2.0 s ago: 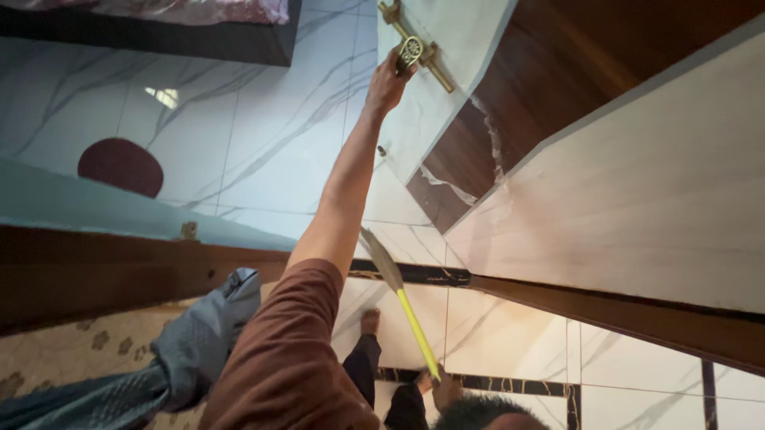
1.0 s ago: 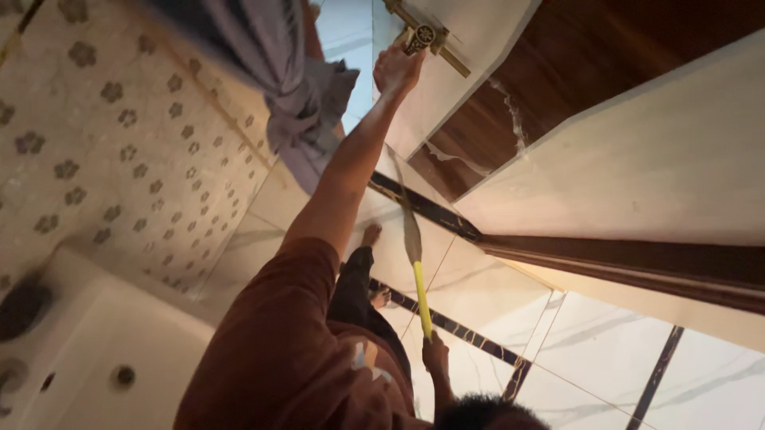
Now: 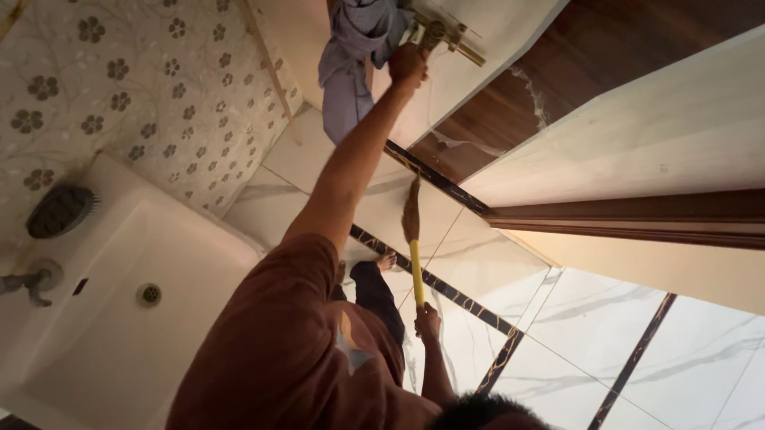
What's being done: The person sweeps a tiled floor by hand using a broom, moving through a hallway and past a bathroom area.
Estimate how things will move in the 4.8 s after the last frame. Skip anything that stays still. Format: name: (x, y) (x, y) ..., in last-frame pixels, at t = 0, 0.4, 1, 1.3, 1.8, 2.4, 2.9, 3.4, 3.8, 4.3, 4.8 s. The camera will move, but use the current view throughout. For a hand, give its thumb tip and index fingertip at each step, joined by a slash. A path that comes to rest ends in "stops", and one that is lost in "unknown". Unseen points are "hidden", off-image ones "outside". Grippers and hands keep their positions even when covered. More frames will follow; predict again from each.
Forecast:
grass broom with yellow handle: (415, 250) (420, 247) (414, 224) (469, 249) (435, 248) (447, 276) (542, 307) (583, 354) (520, 362) (592, 343) (531, 344)
white and brown door with brass latch: (586, 62) (590, 61) (554, 75) (547, 61) stops
left hand: (422, 47)/(422, 58) (401, 40)/(401, 49) (410, 51)/(407, 58) (422, 150)/(406, 148) (402, 226)/(409, 224) (428, 224)/(429, 224) (470, 260)/(468, 260) (491, 274)/(488, 273) (506, 287)/(503, 287) (531, 286)/(526, 284) (551, 275)/(546, 273)
right hand: (418, 298)/(419, 297) (423, 297)/(421, 300) (419, 271)/(421, 273) (420, 272)/(419, 281) (426, 292)/(429, 292) (455, 331)/(454, 333) (503, 353)/(503, 361) (524, 355)/(517, 364) (492, 335)/(490, 338) (528, 343)/(536, 354) (559, 322)/(553, 321)

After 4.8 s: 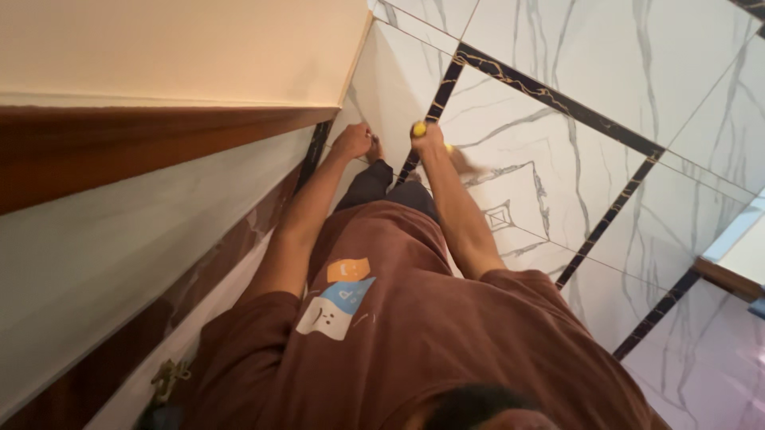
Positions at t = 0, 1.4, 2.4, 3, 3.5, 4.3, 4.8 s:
grass broom with yellow handle: (448, 149) (610, 76) (583, 64) outside (603, 24) (659, 11) outside
left hand: (368, 135)/(367, 133) (421, 106)/(422, 104) (455, 84)/(454, 83) (480, 67)/(479, 66) (499, 48)/(498, 46) (528, 17)/(514, 20) (535, 4)/(522, 8)
right hand: (420, 116)/(421, 118) (554, 137)/(561, 135) (543, 74)/(543, 76) (624, 74)/(635, 67) (584, 65)/(582, 66) (636, 20)/(631, 27) outside

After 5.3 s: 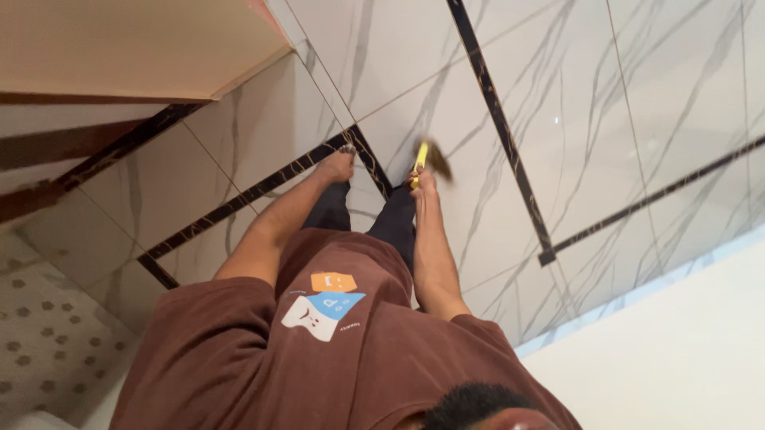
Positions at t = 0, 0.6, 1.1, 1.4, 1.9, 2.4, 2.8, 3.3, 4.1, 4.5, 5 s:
grass broom with yellow handle: (424, 152) (383, 110) (398, 97) (356, 59) (406, 26) (420, 68) outside outside outside (426, 50) outside
left hand: (350, 168)/(351, 166) (393, 177)/(395, 174) (378, 184)/(379, 180) (360, 188)/(361, 184) (364, 175)/(365, 173) (389, 116)/(388, 114) (393, 92)/(392, 90) (395, 98)/(393, 97) (406, 94)/(404, 92) (413, 82)/(408, 79) (404, 97)/(401, 94)
right hand: (419, 158)/(416, 165) (449, 190)/(452, 171) (447, 106)/(451, 103) (432, 122)/(430, 103) (456, 41)/(461, 38) (496, 32)/(475, 31) outside outside outside (502, 18)/(483, 18) outside

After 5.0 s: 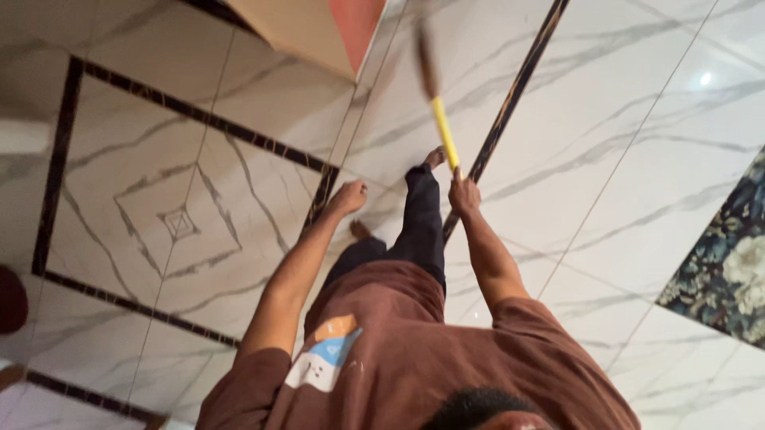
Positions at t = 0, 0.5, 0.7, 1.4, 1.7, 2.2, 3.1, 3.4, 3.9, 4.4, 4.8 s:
grass broom with yellow handle: (438, 107) (482, 7) (445, 46) (523, 70) outside (562, 88) (581, 121) (496, 124) (589, 154) (620, 53) (606, 146)
left hand: (363, 192)/(365, 188) (400, 130)/(401, 129) (415, 117)/(416, 116) (413, 98)/(414, 100) (427, 84)/(427, 86) (451, 55)/(451, 58) (461, 24)/(462, 32) (468, 34)/(468, 43) (478, 56)/(476, 62) (498, 94)/(497, 98) (511, 101)/(508, 102)
right hand: (451, 177)/(457, 161) (469, 96)/(480, 81) (502, 92)/(495, 77) (593, 82)/(582, 76) (602, 52)/(609, 65) (502, 125)/(515, 132) (504, 128)/(519, 143) (498, 103)/(497, 109) (512, 161)/(521, 175) (581, 119)/(569, 124) (571, 149)/(566, 149)

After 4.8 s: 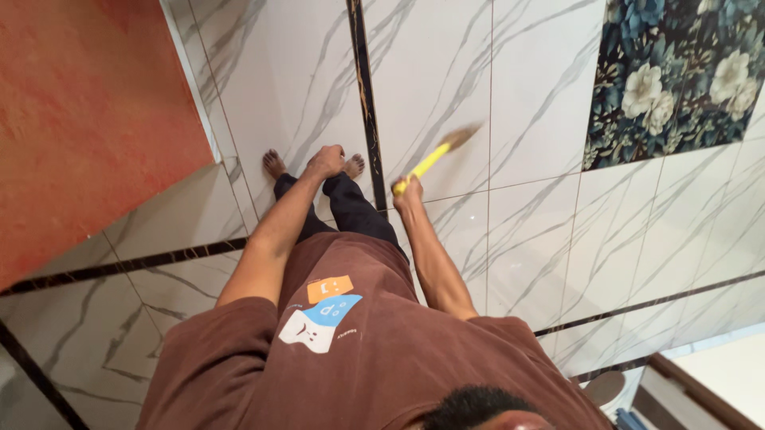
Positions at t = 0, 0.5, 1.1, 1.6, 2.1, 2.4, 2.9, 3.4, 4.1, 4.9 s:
grass broom with yellow handle: (440, 150) (417, 26) (361, 99) (396, 90) outside outside (349, 14) (469, 78) (458, 117) (425, 226)
left hand: (341, 159)/(341, 155) (343, 162)/(339, 154) (341, 158)/(340, 150) (326, 140)/(330, 137) (287, 98)/(292, 92) (262, 64)/(271, 62) (274, 69)/(280, 68) (356, 141)/(360, 137) (376, 202)/(370, 196) (368, 282)/(369, 273)
right hand: (414, 169)/(411, 168) (419, 140)/(424, 128) (375, 131)/(373, 134) (383, 155)/(384, 154) (358, 57)/(361, 58) (365, 82)/(372, 74) (358, 52)/(355, 59) (434, 183)/(445, 173) (446, 203)/(452, 189) (435, 258)/(436, 260)

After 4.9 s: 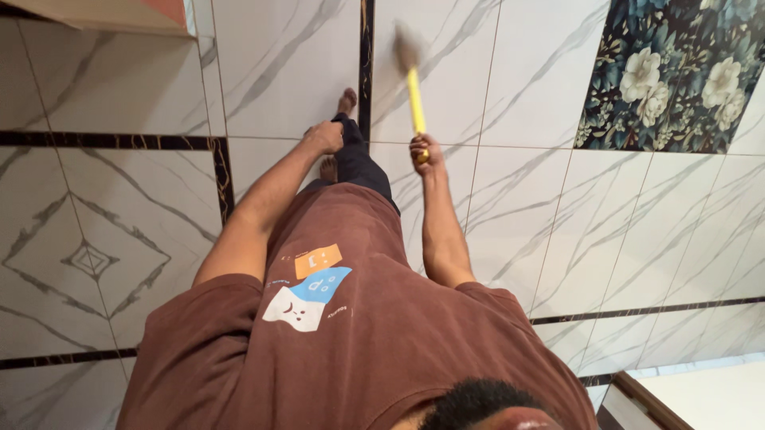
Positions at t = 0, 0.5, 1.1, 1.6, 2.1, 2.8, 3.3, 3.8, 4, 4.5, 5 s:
grass broom with yellow handle: (412, 79) (449, 150) (415, 70) (448, 247) (399, 229) (345, 333) (370, 367) (278, 370) (294, 400) outside outside
left hand: (336, 140)/(340, 136) (346, 169)/(350, 161) (341, 178)/(345, 172) (363, 196)/(366, 193) (362, 226)/(367, 220) (309, 295)/(315, 288) (285, 320)/(296, 308) (237, 372)/(248, 361) (229, 386)/(241, 374) (222, 420)/(231, 410) outside
right hand: (418, 126)/(419, 129) (427, 184)/(426, 187) (423, 161)/(422, 160) (416, 274)/(414, 275) (380, 264)/(378, 261) (331, 319)/(343, 313) (313, 395)/(332, 387) (260, 390)/(263, 385) outside outside outside

